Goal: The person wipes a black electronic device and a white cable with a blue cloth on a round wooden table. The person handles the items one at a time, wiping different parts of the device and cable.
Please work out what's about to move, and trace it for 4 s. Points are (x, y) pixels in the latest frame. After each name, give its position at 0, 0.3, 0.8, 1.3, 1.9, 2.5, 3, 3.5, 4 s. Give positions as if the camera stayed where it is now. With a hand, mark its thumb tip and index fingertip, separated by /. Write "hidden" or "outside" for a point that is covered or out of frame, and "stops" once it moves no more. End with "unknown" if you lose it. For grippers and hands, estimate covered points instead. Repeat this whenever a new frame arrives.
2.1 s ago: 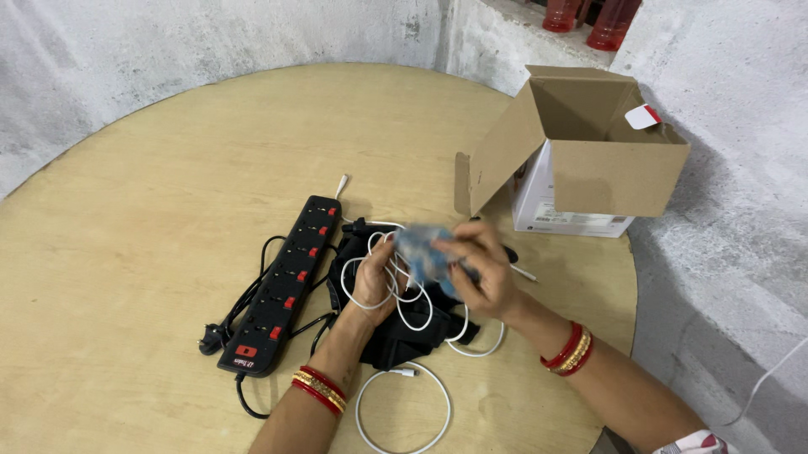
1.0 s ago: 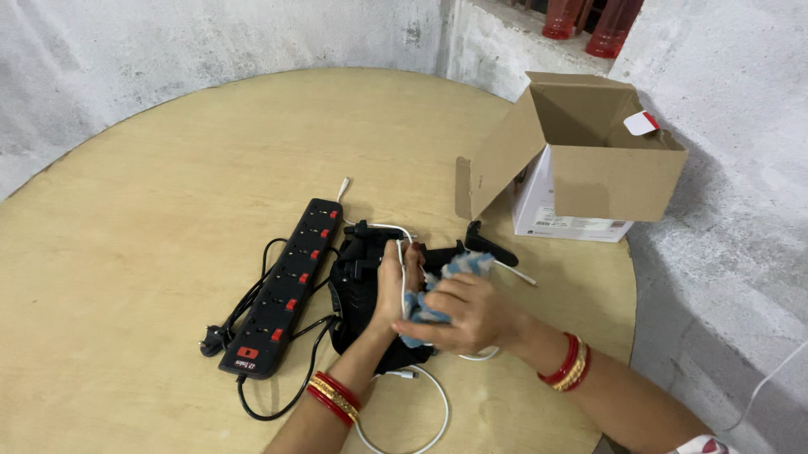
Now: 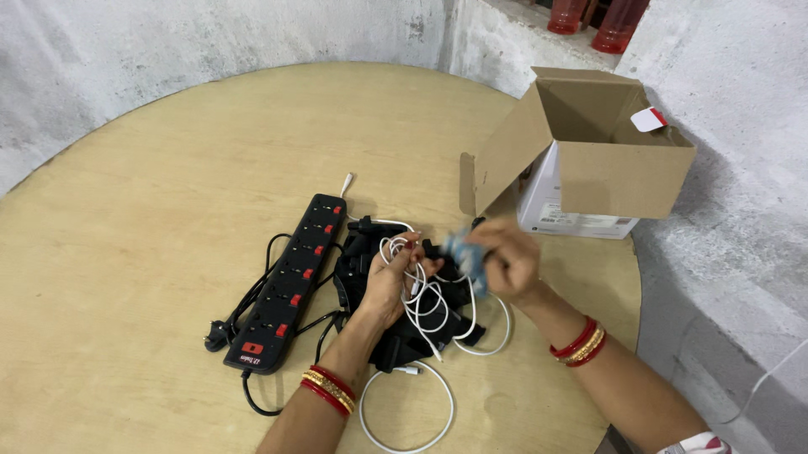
blue and grey striped cloth: (466, 259) (404, 263) (423, 299) (472, 299) (453, 290) (458, 251) (404, 287) (489, 229) (432, 249)
coiled white cable: (417, 285) (427, 307) (408, 273) (405, 277) (418, 282) (423, 278) (391, 241) (429, 287) (425, 295)
left hand: (410, 245)/(420, 237) (399, 243)/(422, 243) (390, 238)/(407, 243) (361, 232)/(384, 239) (425, 255)/(423, 246) (403, 243)/(417, 246) (390, 240)/(400, 253) (431, 260)/(427, 250) (423, 263)/(431, 248)
right hand: (495, 250)/(471, 238) (443, 273)/(419, 253) (457, 322)/(439, 332) (459, 282)/(466, 277) (453, 257)/(445, 254) (483, 236)/(469, 228) (420, 327)/(424, 298) (498, 244)/(506, 220) (452, 257)/(437, 226)

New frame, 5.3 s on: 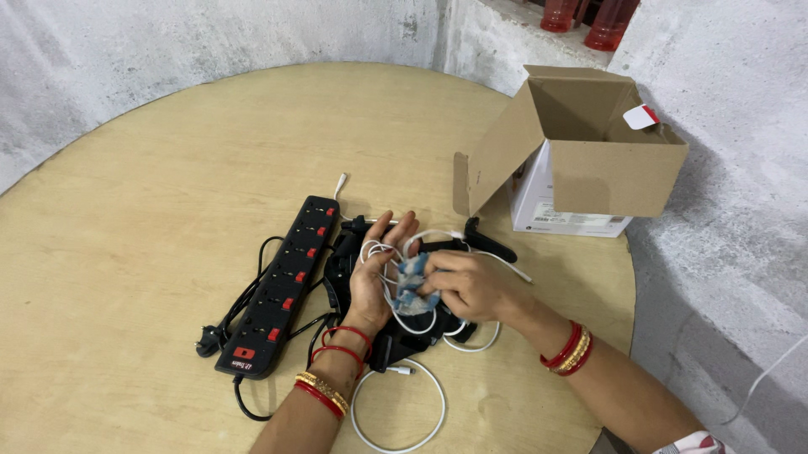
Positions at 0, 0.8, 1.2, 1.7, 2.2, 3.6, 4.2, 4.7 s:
blue and grey striped cloth: (414, 285) (442, 257) (448, 239) (438, 245) (450, 248) (470, 210) (419, 247) (442, 266)
coiled white cable: (394, 280) (412, 285) (419, 280) (428, 293) (424, 277) (423, 254) (411, 271) (407, 260)
left hand: (391, 254)/(392, 213) (397, 246)/(407, 221) (402, 248)/(411, 224) (432, 268)/(439, 252) (409, 253)/(413, 242) (392, 242)/(402, 245) (388, 246)/(399, 249) (380, 239)/(394, 247)
right hand: (448, 286)/(433, 291) (445, 273)/(446, 241) (445, 251)/(446, 228) (439, 257)/(445, 240) (459, 242)/(442, 232) (489, 220)/(475, 191) (432, 275)/(425, 254) (459, 275)/(450, 267)

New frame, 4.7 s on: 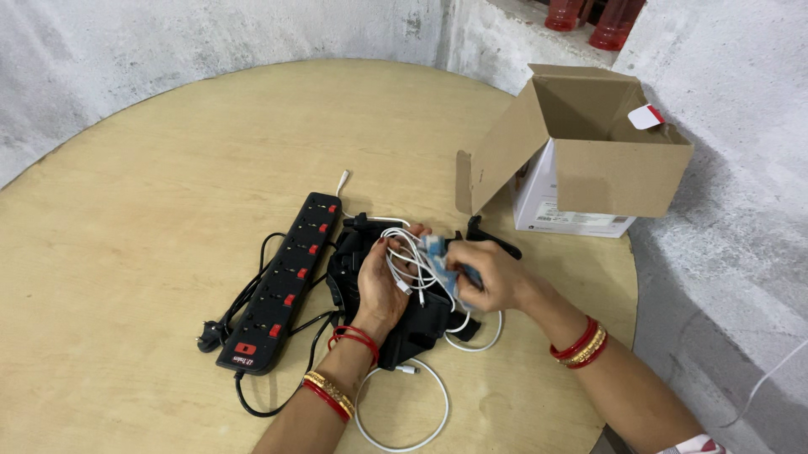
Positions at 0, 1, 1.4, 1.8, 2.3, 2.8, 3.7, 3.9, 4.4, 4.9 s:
blue and grey striped cloth: (444, 267) (449, 285) (470, 244) (433, 252) (457, 285) (463, 251) (440, 258) (438, 256) (461, 216) (435, 277)
left hand: (382, 240)/(396, 248) (392, 239)/(408, 242) (416, 269)/(411, 250) (422, 271)/(416, 248) (415, 267)/(401, 251) (407, 264)/(394, 245) (414, 266)/(405, 242) (414, 267)/(406, 242) (408, 252)/(401, 239) (405, 248)/(401, 231)
right hand: (461, 277)/(453, 269) (472, 271)/(461, 285) (491, 237)/(475, 231) (440, 267)/(415, 229) (460, 275)/(437, 243) (476, 243)/(454, 215) (460, 266)/(445, 272) (462, 259)/(451, 267) (491, 236)/(466, 227) (458, 270)/(449, 278)

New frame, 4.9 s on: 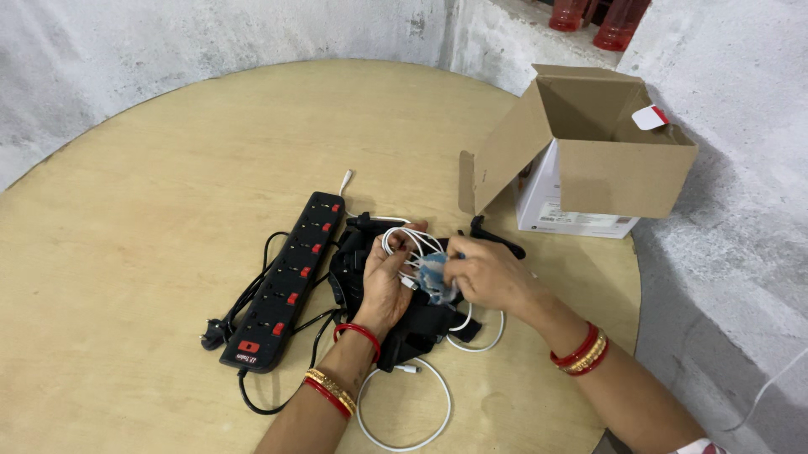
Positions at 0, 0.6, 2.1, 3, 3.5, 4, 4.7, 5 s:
blue and grey striped cloth: (436, 276) (418, 245) (435, 265) (459, 262) (433, 264) (448, 276) (478, 273) (478, 273)
coiled white cable: (409, 252) (429, 282) (401, 258) (399, 268) (400, 275) (381, 258) (414, 221) (469, 170)
left hand: (406, 247)/(402, 230) (422, 265)/(425, 240) (391, 246)/(388, 240) (390, 245)/(385, 233) (383, 245)/(402, 236) (342, 228)/(357, 229) (367, 193)/(370, 185) (432, 149)/(424, 124)
right hand: (459, 270)/(449, 278) (447, 261)/(411, 242) (459, 255)/(435, 240) (450, 246)/(447, 235) (437, 286)/(402, 282) (461, 271)/(448, 279) (431, 261)/(450, 196) (507, 193)/(499, 150)

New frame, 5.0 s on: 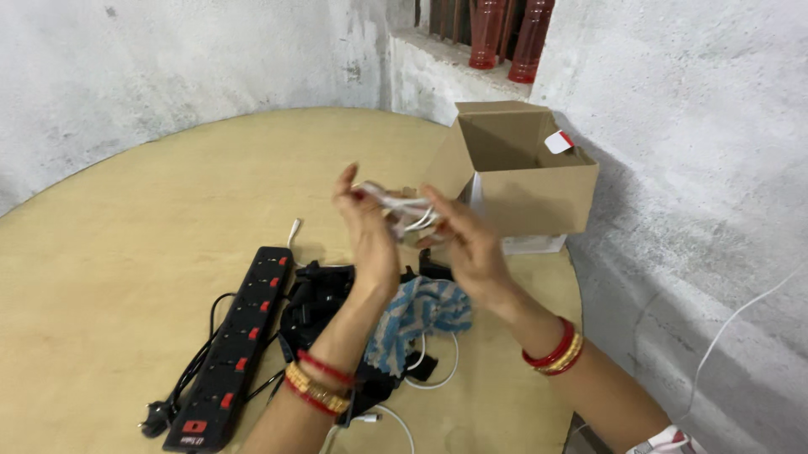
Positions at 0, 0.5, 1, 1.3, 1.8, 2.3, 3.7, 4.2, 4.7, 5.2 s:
blue and grey striped cloth: (414, 315) (414, 315) (414, 315) (414, 315) (370, 330) (389, 326) (340, 319) (348, 330) (357, 332) (368, 317)
coiled white cable: (404, 211) (446, 154) hidden hidden hidden hidden hidden hidden hidden hidden
black clamp-shaped device: (433, 266) (433, 266) (433, 266) (433, 266) (406, 272) (385, 254) hidden (314, 283) (304, 290) (297, 291)
left hand: (365, 195)/(358, 170) (442, 164)/(409, 137) (441, 175)/(414, 130) (415, 209)/(395, 161) (397, 277)/(414, 260) (399, 262)/(401, 255) (360, 297)/(369, 280) (338, 292)/(352, 267) (337, 281)/(352, 268) (332, 280)/(345, 259)
right hand: (443, 228)/(427, 190) (475, 138)/(466, 122) (465, 146)/(468, 113) (430, 203)/(421, 180) (374, 331)/(400, 279) (402, 305)/(406, 297) (356, 336)/(355, 277) (368, 346)/(373, 334) (377, 343)/(366, 332) (391, 330)/(385, 324)

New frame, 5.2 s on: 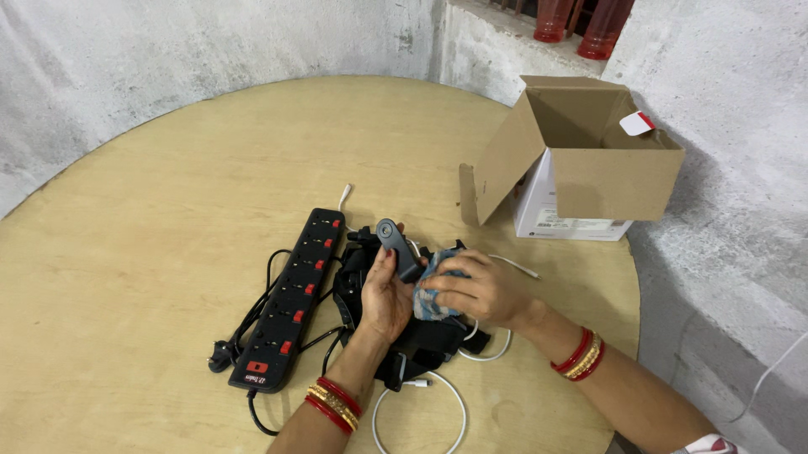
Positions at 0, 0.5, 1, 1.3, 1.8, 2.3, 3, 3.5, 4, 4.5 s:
blue and grey striped cloth: (438, 288) (439, 282) (463, 246) (474, 229) (464, 234) (433, 271) (447, 274) (436, 286) (458, 264) (442, 265)
black clamp-shaped device: (399, 251) (409, 250) (433, 277) (436, 263) (424, 262) (419, 246) (429, 257) (425, 253) (414, 264) (420, 273)
left hand: (388, 251)/(400, 231) (395, 254)/(408, 236) (447, 299)/(442, 249) (426, 275)/(437, 251) (407, 259)/(429, 253) (399, 259)/(421, 248) (415, 264)/(429, 251) (413, 262)/(426, 247) (402, 256)/(419, 249) (419, 263)/(426, 257)
right hand: (446, 304)/(441, 298) (455, 287)/(437, 289) (471, 251)/(459, 239) (488, 239)/(483, 206) (480, 246)/(476, 210) (450, 287)/(425, 264) (438, 286)/(435, 278) (450, 287)/(424, 284) (455, 268)/(447, 260) (447, 279)/(441, 253)

